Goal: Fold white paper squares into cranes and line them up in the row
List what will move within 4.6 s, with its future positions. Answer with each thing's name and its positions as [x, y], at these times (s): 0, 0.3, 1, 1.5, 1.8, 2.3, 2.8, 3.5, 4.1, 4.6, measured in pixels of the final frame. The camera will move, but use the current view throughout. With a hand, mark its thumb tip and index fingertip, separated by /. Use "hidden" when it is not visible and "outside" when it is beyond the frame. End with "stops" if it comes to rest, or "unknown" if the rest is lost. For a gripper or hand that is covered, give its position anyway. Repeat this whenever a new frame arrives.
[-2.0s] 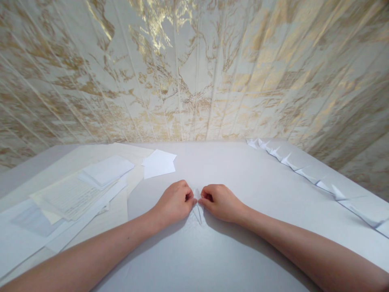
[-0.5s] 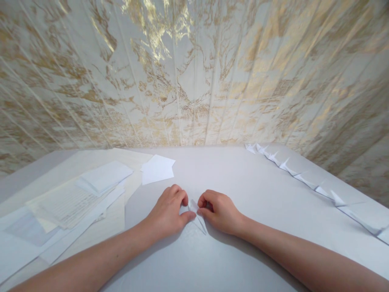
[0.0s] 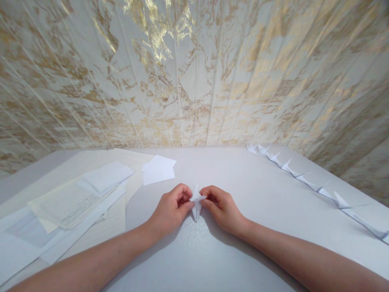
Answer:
left hand: [193, 204]/[191, 201] [192, 200]/[192, 203] [197, 199]/[188, 203] [195, 198]/[185, 194] [193, 197]/[191, 197] [201, 210]/[191, 206] [199, 208]/[193, 208] [200, 205]/[193, 205] [197, 202]/[197, 202] [191, 205]/[196, 214]
right hand: [203, 200]/[203, 202] [201, 200]/[201, 202] [197, 198]/[205, 202] [198, 198]/[205, 197] [200, 197]/[202, 197] [198, 201]/[198, 201] [197, 204]/[199, 202] [199, 201]/[200, 202] [205, 201]/[201, 203] [208, 209]/[203, 210]

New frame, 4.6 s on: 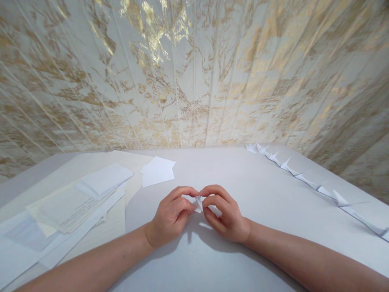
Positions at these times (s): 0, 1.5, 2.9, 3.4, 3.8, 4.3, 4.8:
partly folded white paper crane: [199, 204] [195, 220] [196, 220] [196, 220] [198, 222] [197, 221] [196, 215]
left hand: [190, 206]/[196, 215] [191, 220]/[195, 217] [189, 221]/[190, 222] [192, 211]/[189, 221] [192, 214]/[188, 223] [192, 221]/[189, 224] [191, 212]/[192, 215]
right hand: [207, 209]/[202, 211] [203, 213]/[198, 215] [204, 217]/[200, 219] [203, 217]/[202, 220] [200, 214]/[200, 219] [201, 217]/[201, 219] [204, 210]/[198, 213]

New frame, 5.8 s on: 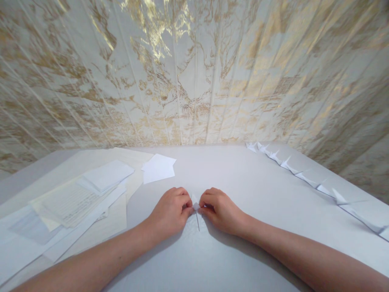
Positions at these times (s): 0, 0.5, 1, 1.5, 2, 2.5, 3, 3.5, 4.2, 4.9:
partly folded white paper crane: [196, 210] [195, 209] [196, 210] [195, 209] [196, 209] [196, 209] [197, 209] [197, 208] [197, 203] [198, 200]
left hand: [191, 208]/[191, 212] [191, 204]/[189, 209] [191, 204]/[189, 208] [190, 204]/[189, 208] [190, 205]/[190, 199] [189, 204]/[190, 195] [192, 205]/[190, 197] [194, 207]/[192, 201] [195, 202]/[192, 203] [203, 211]/[194, 207]
right hand: [201, 209]/[200, 212] [200, 203]/[201, 208] [201, 204]/[201, 208] [200, 205]/[202, 206] [199, 204]/[202, 206] [203, 205]/[202, 207] [203, 206]/[201, 206] [201, 208]/[201, 204] [200, 207]/[202, 201] [199, 198]/[202, 202]

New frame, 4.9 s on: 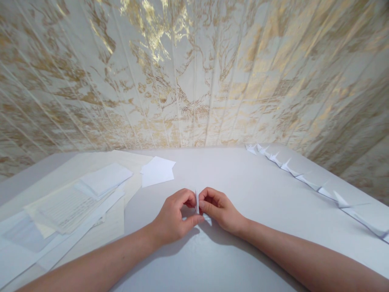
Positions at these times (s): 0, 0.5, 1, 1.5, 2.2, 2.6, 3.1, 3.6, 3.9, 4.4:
partly folded white paper crane: [198, 204] [199, 203] [199, 205] [201, 213] [198, 210] [196, 212] [196, 220] [194, 221] [192, 216] [199, 208]
left hand: [202, 216]/[194, 211] [202, 216]/[195, 211] [193, 212]/[199, 208] [187, 214]/[200, 220] [193, 218]/[197, 219] [196, 204]/[191, 209] [200, 209]/[190, 214] [198, 204]/[192, 213] [192, 190]/[191, 205] [195, 208]/[201, 211]
right hand: [199, 202]/[201, 206] [199, 205]/[202, 205] [206, 212]/[201, 212] [212, 215]/[203, 221] [207, 216]/[203, 218] [199, 206]/[203, 208] [195, 213]/[203, 207] [196, 218]/[201, 209] [198, 212]/[204, 207] [207, 208]/[200, 205]

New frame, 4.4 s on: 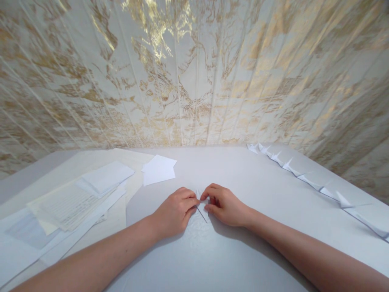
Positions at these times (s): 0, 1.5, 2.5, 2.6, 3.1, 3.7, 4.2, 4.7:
partly folded white paper crane: [201, 207] [200, 200] [199, 200] [199, 200] [199, 198] [206, 189] [211, 191] [211, 191]
left hand: [196, 207]/[203, 209] [197, 200]/[195, 205] [199, 203]/[193, 207] [199, 204]/[193, 207] [196, 205]/[194, 198] [202, 194]/[202, 189] [210, 195]/[208, 196] [213, 192]/[209, 201]
right hand: [209, 206]/[202, 203] [206, 198]/[208, 205] [205, 201]/[206, 206] [205, 201]/[206, 204] [204, 204]/[204, 198] [203, 194]/[207, 193] [209, 181]/[218, 194] [212, 179]/[217, 194]

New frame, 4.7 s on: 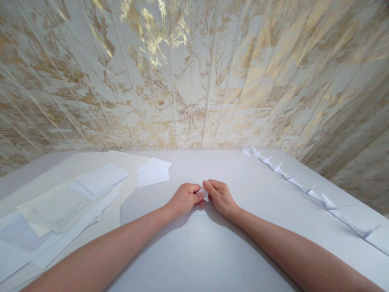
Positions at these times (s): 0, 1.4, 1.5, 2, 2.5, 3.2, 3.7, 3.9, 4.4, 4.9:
partly folded white paper crane: [204, 194] [202, 186] stops
left hand: [205, 195]/[201, 203] [197, 185]/[200, 189] [199, 186]/[199, 190] [198, 185]/[197, 192] [194, 189]/[196, 192] [196, 188]/[195, 191] [196, 189]/[196, 190] [197, 189]/[197, 184] [198, 190]/[196, 184] [198, 189]/[192, 182]
right hand: [204, 181]/[209, 196] [201, 190]/[202, 189] [202, 191]/[201, 190] [203, 189]/[193, 189] [203, 190]/[195, 190] [204, 187]/[204, 191] [202, 187]/[203, 191] [203, 186]/[204, 191] [201, 191]/[205, 191] [200, 187]/[205, 189]

